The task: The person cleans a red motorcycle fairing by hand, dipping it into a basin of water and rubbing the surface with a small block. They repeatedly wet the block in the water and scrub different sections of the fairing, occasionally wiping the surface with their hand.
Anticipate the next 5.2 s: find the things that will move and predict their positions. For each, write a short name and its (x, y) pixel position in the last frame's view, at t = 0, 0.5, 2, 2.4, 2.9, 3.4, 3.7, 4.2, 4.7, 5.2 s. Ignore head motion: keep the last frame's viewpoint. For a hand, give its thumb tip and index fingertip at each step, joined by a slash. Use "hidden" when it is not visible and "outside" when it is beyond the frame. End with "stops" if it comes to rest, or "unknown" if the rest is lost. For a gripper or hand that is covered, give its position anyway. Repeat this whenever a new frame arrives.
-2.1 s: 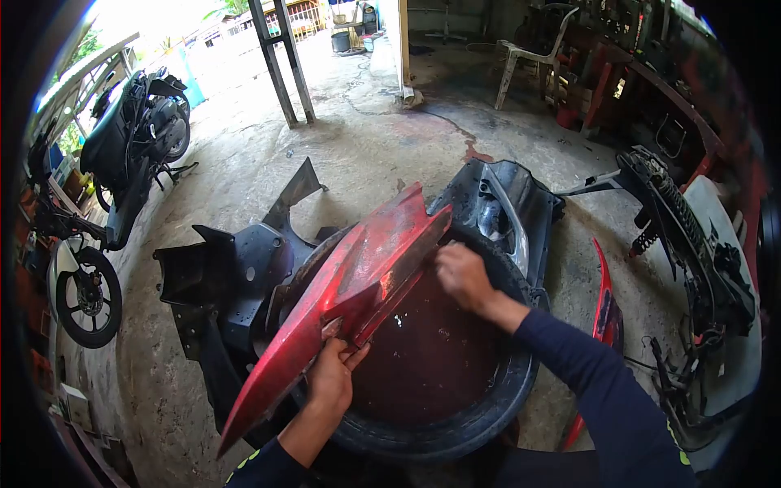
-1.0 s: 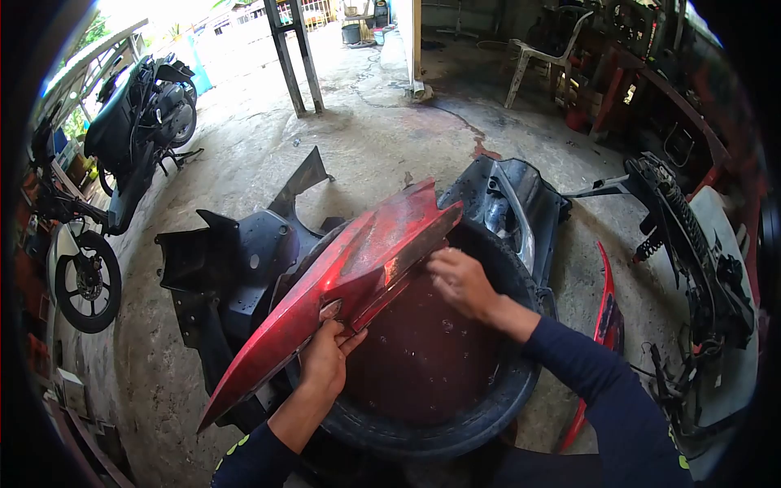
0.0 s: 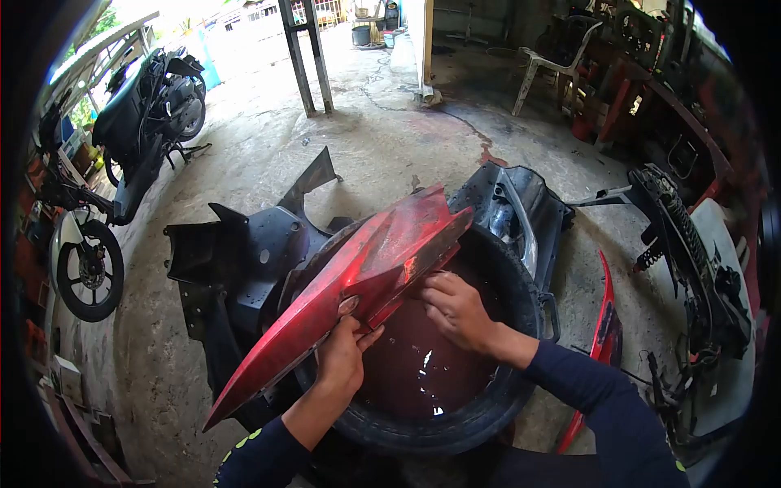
right hand: (428, 304)/(424, 295) (429, 299)/(429, 292) (443, 278)/(443, 276) (451, 274)/(447, 269) (452, 279)/(450, 271) (458, 274)/(457, 267) (464, 255)/(464, 248) (460, 252)/(459, 245) (461, 252)/(459, 244) (439, 290)/(435, 280)

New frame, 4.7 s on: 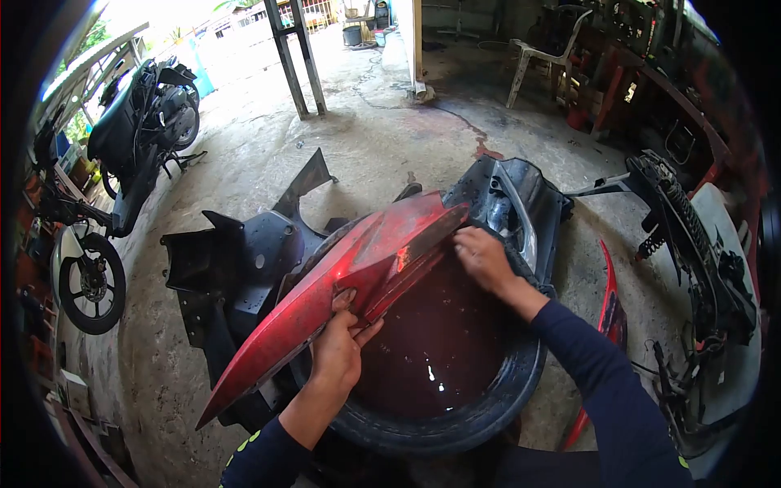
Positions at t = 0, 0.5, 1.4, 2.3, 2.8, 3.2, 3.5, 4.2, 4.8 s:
right hand: (457, 248)/(455, 240) (434, 288)/(430, 278) (422, 306)/(420, 299) (448, 270)/(447, 267) (445, 275)/(447, 273) (442, 276)/(439, 273) (440, 285)/(440, 278) (436, 280)/(436, 275) (457, 240)/(458, 235)

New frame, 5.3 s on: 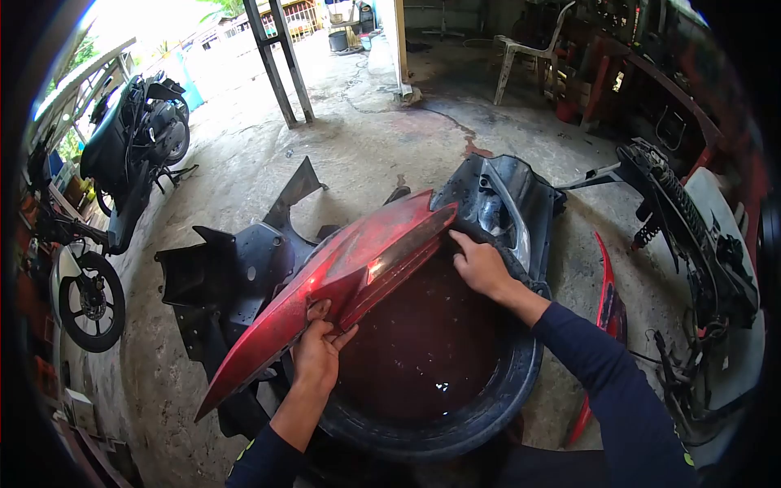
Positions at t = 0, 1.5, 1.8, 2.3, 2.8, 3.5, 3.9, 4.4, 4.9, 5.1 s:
large red motorcycle fairing: (339, 272) (345, 277) (345, 279) (348, 283) (349, 288) (352, 284) (351, 280) stops
small dark scrubbing block: hidden hidden hidden (444, 271) (439, 250) (443, 247) (442, 245) (438, 251) (442, 244) (445, 256)
left hand: (327, 321)/(321, 299) (332, 327)/(331, 310) (333, 329)/(328, 309) (347, 332)/(339, 310) (347, 335)/(340, 309) (346, 334)/(340, 314) (342, 330)/(335, 311) (339, 331)/(333, 314) (341, 333)/(337, 317) (341, 334)/(338, 317)
right hand: (458, 254)/(456, 231) (448, 268)/(446, 239) (442, 259)/(439, 247) (440, 281)/(439, 279) (443, 259)/(442, 256) (443, 259)/(445, 257) (447, 254)/(448, 252) (440, 263)/(441, 261) stops

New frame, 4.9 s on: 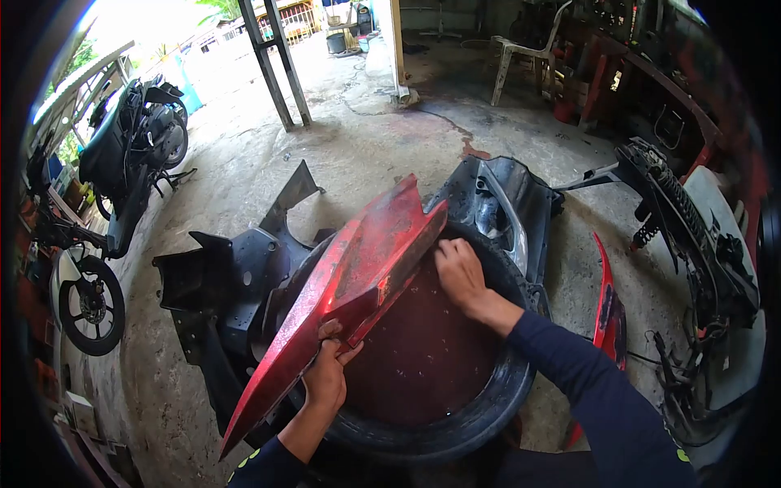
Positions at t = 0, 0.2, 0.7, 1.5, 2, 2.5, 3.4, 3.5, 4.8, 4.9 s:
large red motorcycle fairing: (344, 283) (345, 282) (339, 277) (335, 287) (328, 288) (330, 287) (325, 292) (325, 293) (332, 304) (334, 302)
small dark scrubbing block: (437, 248) (441, 260) (449, 286) (429, 249) hidden hidden (440, 239) (438, 238) (382, 316) (376, 324)
left hand: (336, 339)/(331, 323) (336, 339)/(332, 322) (324, 332)/(325, 320) (329, 337)/(326, 319) (329, 329)/(326, 317) (331, 325)/(329, 318) (331, 334)/(327, 323) (330, 334)/(327, 324) (346, 334)/(339, 309) (353, 334)/(344, 306)
right hand: (439, 259)/(439, 256) (436, 263)/(436, 260) (451, 288)/(447, 284) (433, 261)/(433, 256) (434, 247)/(431, 241) (432, 254)/(432, 252) (447, 256)/(442, 251) (446, 248)/(442, 241) (416, 298)/(409, 288) (389, 346)/(375, 335)

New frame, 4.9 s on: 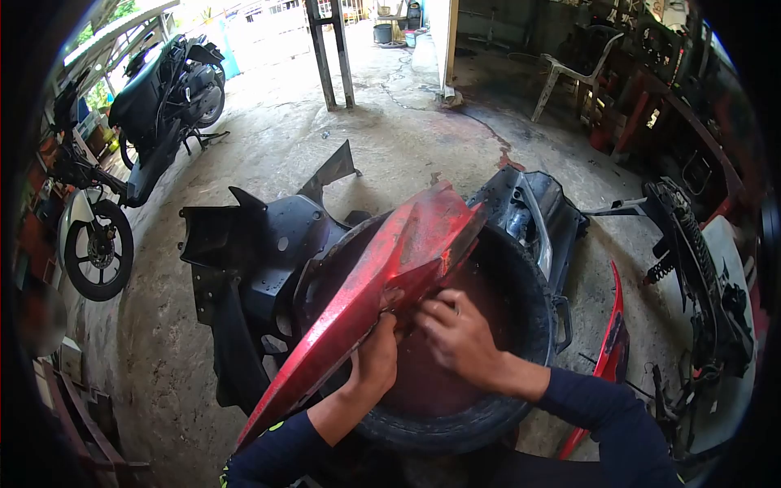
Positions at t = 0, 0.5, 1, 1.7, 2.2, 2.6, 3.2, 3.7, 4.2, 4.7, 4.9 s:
small dark scrubbing block: (421, 306) (420, 306) (412, 310) hidden hidden (442, 287) (412, 306) (410, 309) (408, 303) (442, 298) (453, 296)
left hand: (392, 314)/(388, 285) (400, 310)/(398, 278) (398, 307)/(394, 276) (402, 308)/(401, 278) (399, 302)/(400, 276) (404, 308)/(402, 278) (401, 306)/(401, 279) (400, 309)/(398, 280) (400, 300)/(401, 273) (403, 294)/(398, 262) (398, 296)/(392, 265)
right hand: (429, 329)/(420, 317) (429, 327)/(420, 315) (425, 331)/(413, 318) (440, 312)/(429, 298) (434, 321)/(420, 309) (450, 301)/(442, 285) (427, 325)/(415, 313) (425, 328)/(414, 317) (425, 323)/(413, 311) (432, 313)/(419, 299) (432, 309)/(421, 297)

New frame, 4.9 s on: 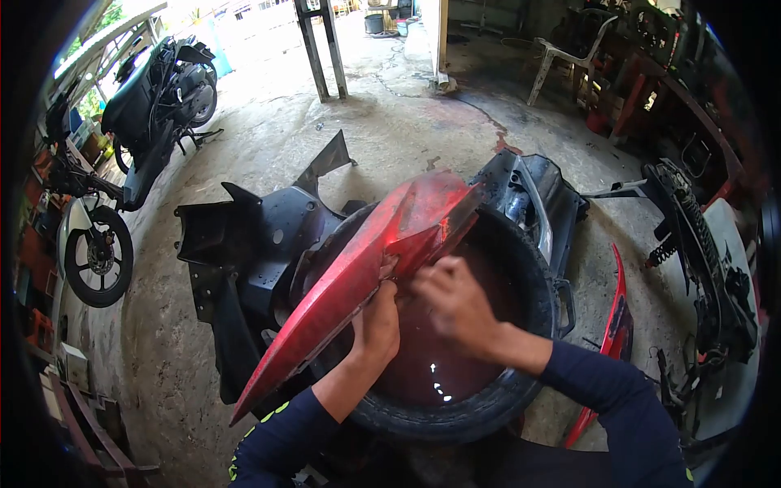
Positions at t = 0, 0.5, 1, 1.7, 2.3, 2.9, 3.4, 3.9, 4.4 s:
large red motorcycle fairing: (365, 259) (352, 237) (365, 242) (365, 240) (368, 242) (371, 245) (379, 246) (393, 242) (389, 227)
small dark scrubbing block: (452, 282) (477, 277) (440, 298) (443, 296) (445, 294) hidden hidden (485, 221) (459, 269)
left hand: (395, 284)/(387, 252) (359, 283)/(351, 250) (373, 282)/(364, 248) (372, 281)/(364, 248) (371, 287)/(363, 249) (361, 291)/(352, 256) (370, 305)/(407, 314) (392, 311)/(364, 235) (381, 297)/(349, 226)
right hand: (430, 297)/(418, 284) (484, 269)/(477, 254) (438, 304)/(431, 246) (419, 331)/(391, 282) (445, 296)/(424, 257) (496, 239)/(493, 211) (468, 183)/(462, 170) (478, 228)/(493, 193) (458, 257)/(455, 253)

